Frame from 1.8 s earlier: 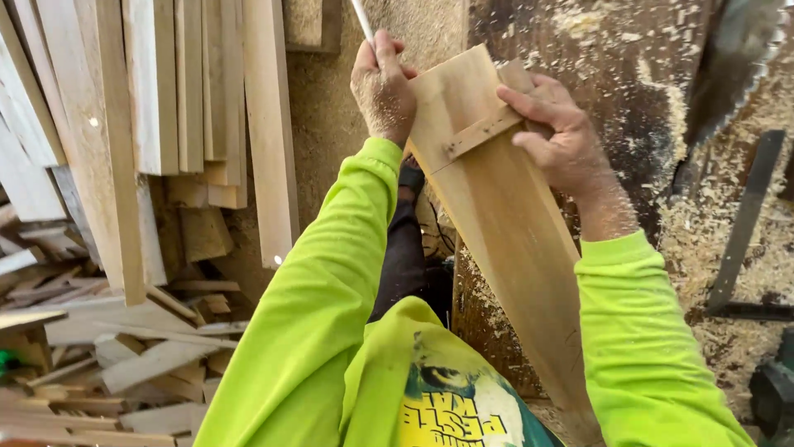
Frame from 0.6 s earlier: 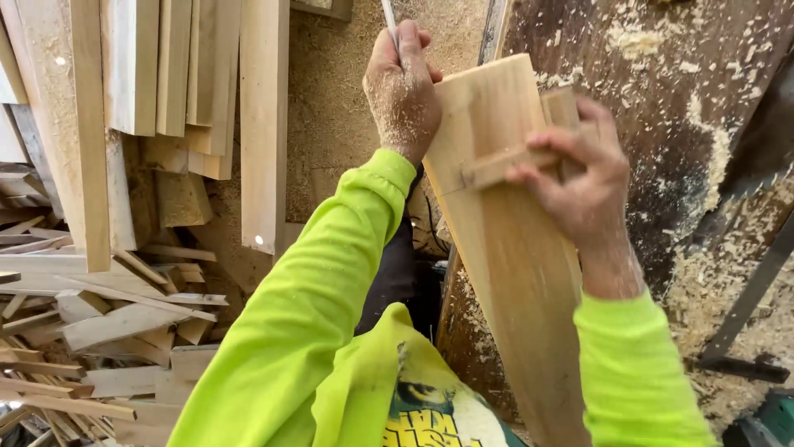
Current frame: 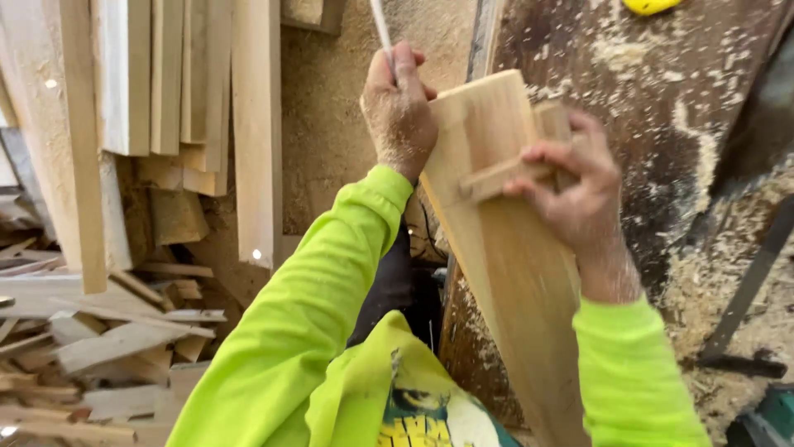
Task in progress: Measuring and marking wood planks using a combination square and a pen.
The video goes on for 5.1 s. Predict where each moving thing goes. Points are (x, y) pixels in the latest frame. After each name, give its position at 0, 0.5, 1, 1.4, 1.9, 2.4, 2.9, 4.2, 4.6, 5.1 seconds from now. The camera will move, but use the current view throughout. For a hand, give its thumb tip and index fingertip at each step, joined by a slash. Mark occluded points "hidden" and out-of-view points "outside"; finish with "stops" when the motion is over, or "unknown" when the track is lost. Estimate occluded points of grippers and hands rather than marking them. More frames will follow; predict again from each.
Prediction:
wooden plank with dark knot: (521, 261) (525, 263) (530, 252) (504, 231) (504, 231) (540, 287) (577, 286) (579, 295) (577, 287) (570, 278)
wooden marking gauge: (527, 164) (523, 135) (584, 226) outside outside outside outside outside outside outside
white pen with black tip: (381, 27) (392, 28) (394, 9) (357, 258) (490, 330) (512, 350) (525, 367) (522, 366) (519, 352) (515, 334)
left hand: (401, 40)/(420, 54) (408, 49)/(424, 60) (411, 43)/(428, 56) (381, 278)/(397, 253) (503, 357)/(502, 324) (523, 362)/(513, 329) (536, 381)/(540, 351) (529, 377)/(531, 353) (530, 360)/(533, 339) (521, 349)/(519, 318)
right hand: (509, 174)/(522, 137) (504, 157)/(519, 126) (567, 218)/(579, 175) outside/(691, 421) outside outside outside outside/(640, 429) (620, 443)/(638, 406) outside/(632, 430)

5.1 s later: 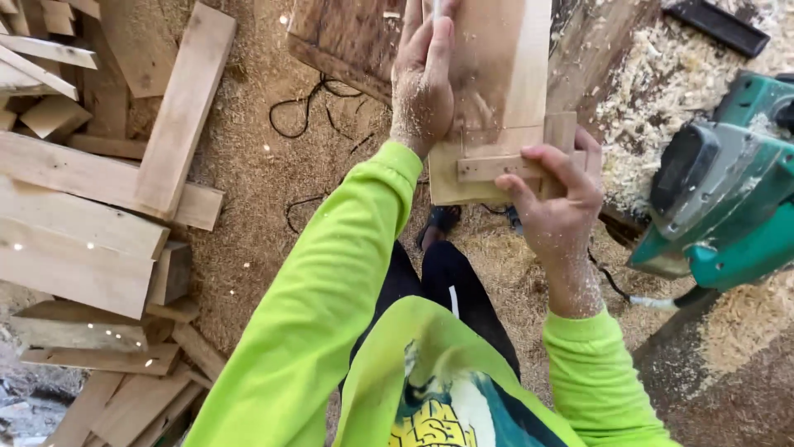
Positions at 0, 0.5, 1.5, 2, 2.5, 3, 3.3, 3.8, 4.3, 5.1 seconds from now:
wooden plank with dark knot: (496, 56) (492, 69) outside (298, 39) (295, 234) (154, 267) (106, 191) outside hidden hidden
wooden marking gauge: (527, 164) (521, 129) (563, 223) stops
white pen with black tip: (437, 10) (425, 23) (401, 49) (243, 216) (199, 373) (156, 379) (98, 251) (50, 207) (439, 286) (688, 215)
metal square with black handle: (710, 22) (710, 22) (710, 22) (710, 22) (710, 22) (710, 22) (710, 22) (710, 22) (710, 22) outside
left hand: (438, 23)/outside (434, 27)/(446, 16) (411, 73)/(429, 67) (249, 242)/(266, 229) (207, 403)/(228, 399) (154, 395)/(181, 396) (98, 261)/(122, 270) (59, 231)/(80, 236) (302, 301)/(306, 272) (635, 85)/(661, 52)
right hand: (499, 156)/(526, 136) (500, 149)/(518, 130) (544, 110)/(571, 97) (336, 300)/(350, 269) (288, 323)/(298, 290) (192, 253)/(219, 249) (153, 229)/(172, 228) (123, 259)/(141, 245) (421, 284)/(405, 273) (652, 219)/(670, 232)

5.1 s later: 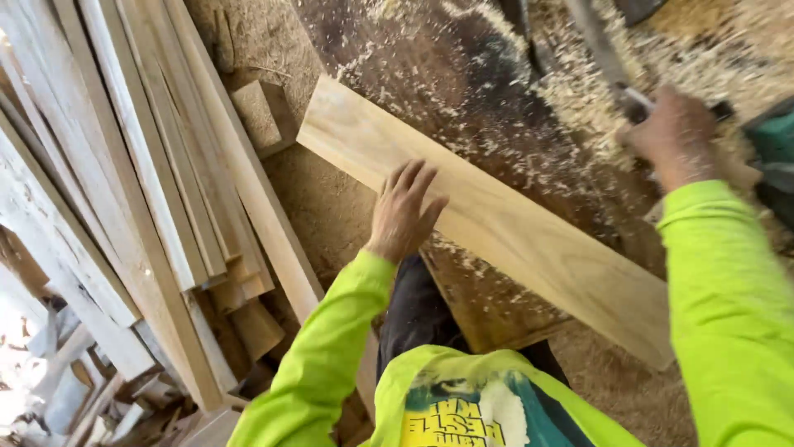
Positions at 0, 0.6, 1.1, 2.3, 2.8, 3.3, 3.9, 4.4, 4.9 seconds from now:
white pen with black tip: (638, 98) (616, 240) outside (680, 286) (677, 287) (652, 328) (611, 334) (545, 271) (520, 242)
metal square with black handle: (614, 77) (610, 253) (591, 291) (632, 272) (630, 274) (621, 279) (518, 237) (482, 244) (401, 205)
left hand: (442, 206)/(429, 175) (542, 258)/(568, 225) (604, 257)/(620, 241) (645, 270)/(664, 236) (644, 271)/(661, 238) (641, 274)/(661, 241) (647, 243)/(628, 192) (465, 250)/(477, 224) (475, 242)/(480, 199)
right hand: (620, 138)/(651, 118) (597, 252)/(578, 246) (579, 445)/(569, 434) (671, 275)/(675, 265) (667, 275)/(670, 265) (644, 315)/(643, 304) (598, 317)/(580, 309) (519, 262)/(519, 251) (492, 226)/(491, 222)

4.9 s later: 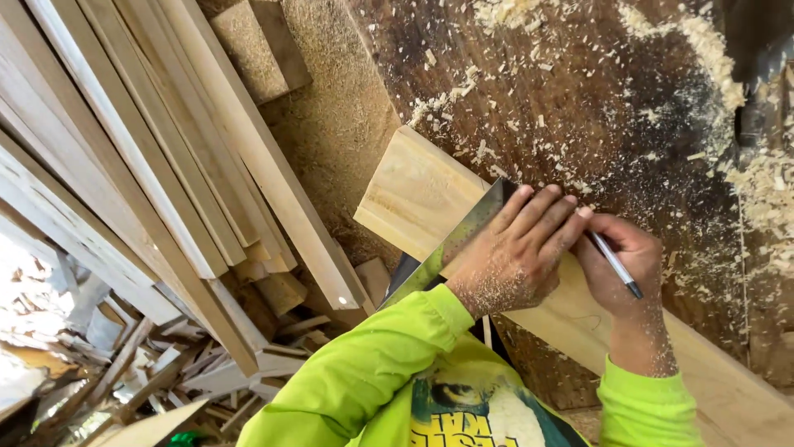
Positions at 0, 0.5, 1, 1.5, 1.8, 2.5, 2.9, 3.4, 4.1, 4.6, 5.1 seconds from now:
pale wooden plank: (577, 310) (577, 310) (577, 310) (577, 310) (577, 310) (577, 310) (527, 230) (553, 201) (668, 235) (705, 219) (710, 211)
white pen with black tip: (613, 260) (608, 252) (684, 214) (449, 227) (457, 217) (622, 324) (745, 365) (755, 408) (771, 358) (757, 351) (750, 348)
metal square with black handle: (462, 231) (459, 231) (460, 232) (425, 260) (436, 252) (622, 263) (788, 273) (793, 343) (765, 301) (748, 297) (741, 294)
left hand: (552, 260)/(580, 202) (562, 255)/(576, 201) (574, 251)/(574, 208) (475, 191)/(508, 179) (528, 222)/(521, 205) (704, 256)/(675, 212) (541, 315)/(593, 233) (544, 246)/(610, 183) (669, 276)/(762, 243) (728, 287)/(771, 286) (732, 288)/(766, 282)
right hand: (572, 224)/(572, 216) (570, 228)/(573, 223) (647, 190)/(623, 174) (424, 246)/(424, 235) (431, 234)/(430, 226) (568, 282)/(610, 247) (712, 313)/(711, 319) (769, 403)/(735, 397) (753, 334)/(770, 339) (735, 331)/(749, 324) (723, 327)/(741, 321)

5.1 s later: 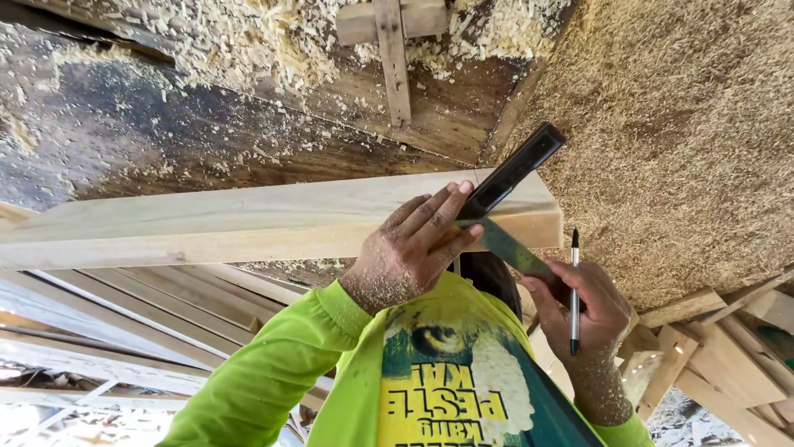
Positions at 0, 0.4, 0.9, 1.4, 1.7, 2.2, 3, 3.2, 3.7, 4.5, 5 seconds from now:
pale wooden plank: (285, 223) (288, 220) (294, 219) (291, 217) (285, 218) (283, 214) (268, 216) (210, 253) (210, 253) (167, 328) (163, 331)
white pen with black tip: (574, 292) (573, 291) (575, 293) (635, 315) (566, 282) (559, 278) (598, 306) (574, 319) (336, 429) (34, 309) (52, 311)
metal square with black handle: (496, 238) (497, 238) (501, 239) (503, 244) (493, 240) (490, 237) (491, 237) (484, 223) (236, 418) (39, 335) (57, 329)
left hand: (452, 249)/(478, 222) (452, 247)/(478, 221) (455, 247)/(480, 222) (455, 249)/(482, 225) (452, 252)/(481, 226) (455, 250)/(479, 223) (439, 241)/(470, 217) (435, 272)/(436, 220) outside/(193, 398) (49, 340)/(67, 310) (65, 320)/(68, 298)
right hand: (528, 279)/(548, 260) (526, 278)/(548, 259) (527, 280)/(549, 261) (649, 289)/(619, 249) (523, 250)/(519, 243) (515, 240)/(512, 230) (551, 276)/(548, 263) (532, 281)/(529, 278) (278, 392)/(284, 326) (28, 315)/(38, 292) (53, 311)/(46, 277)

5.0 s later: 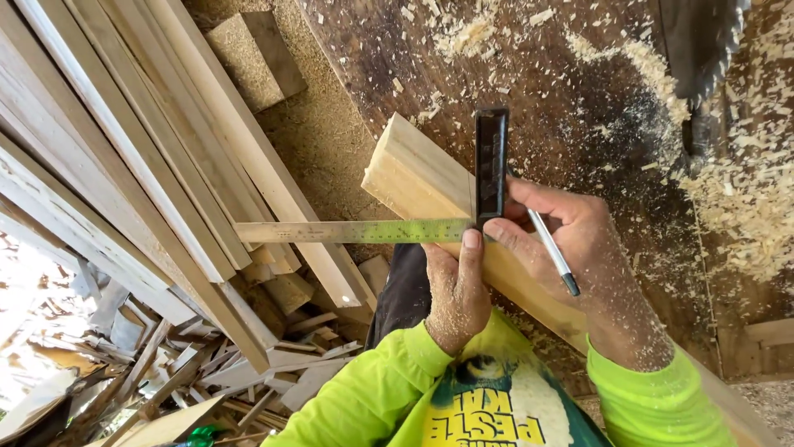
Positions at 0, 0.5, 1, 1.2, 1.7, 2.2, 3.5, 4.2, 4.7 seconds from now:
pale wooden plank: (546, 298) (548, 300) (553, 290) (563, 297) (548, 298) (552, 300) (511, 239) (551, 233) (501, 192)
white pen with black tip: (550, 246) (548, 246) (618, 233) (567, 266) (481, 237) (517, 239) hidden (765, 348) hidden
metal square with black handle: (422, 231) (418, 233) (420, 233) (420, 224) (394, 222) (406, 219) hidden hidden outside
left hand: (478, 239)/(452, 205) (473, 239)/(452, 206) (477, 234)/(453, 208) (481, 235)/(453, 205) (476, 235)/(401, 195) (476, 227)/(409, 189) (423, 219)/(405, 234) (340, 138)/(306, 131) (315, 194)/(295, 184)
right hand: (493, 229)/(493, 184) (489, 231)/(498, 187) (559, 208)/(543, 169) (529, 224)/(498, 202) (427, 232)/(423, 216) (458, 227)/(461, 215) (776, 372)/(766, 367) (760, 320)/(725, 321) outside

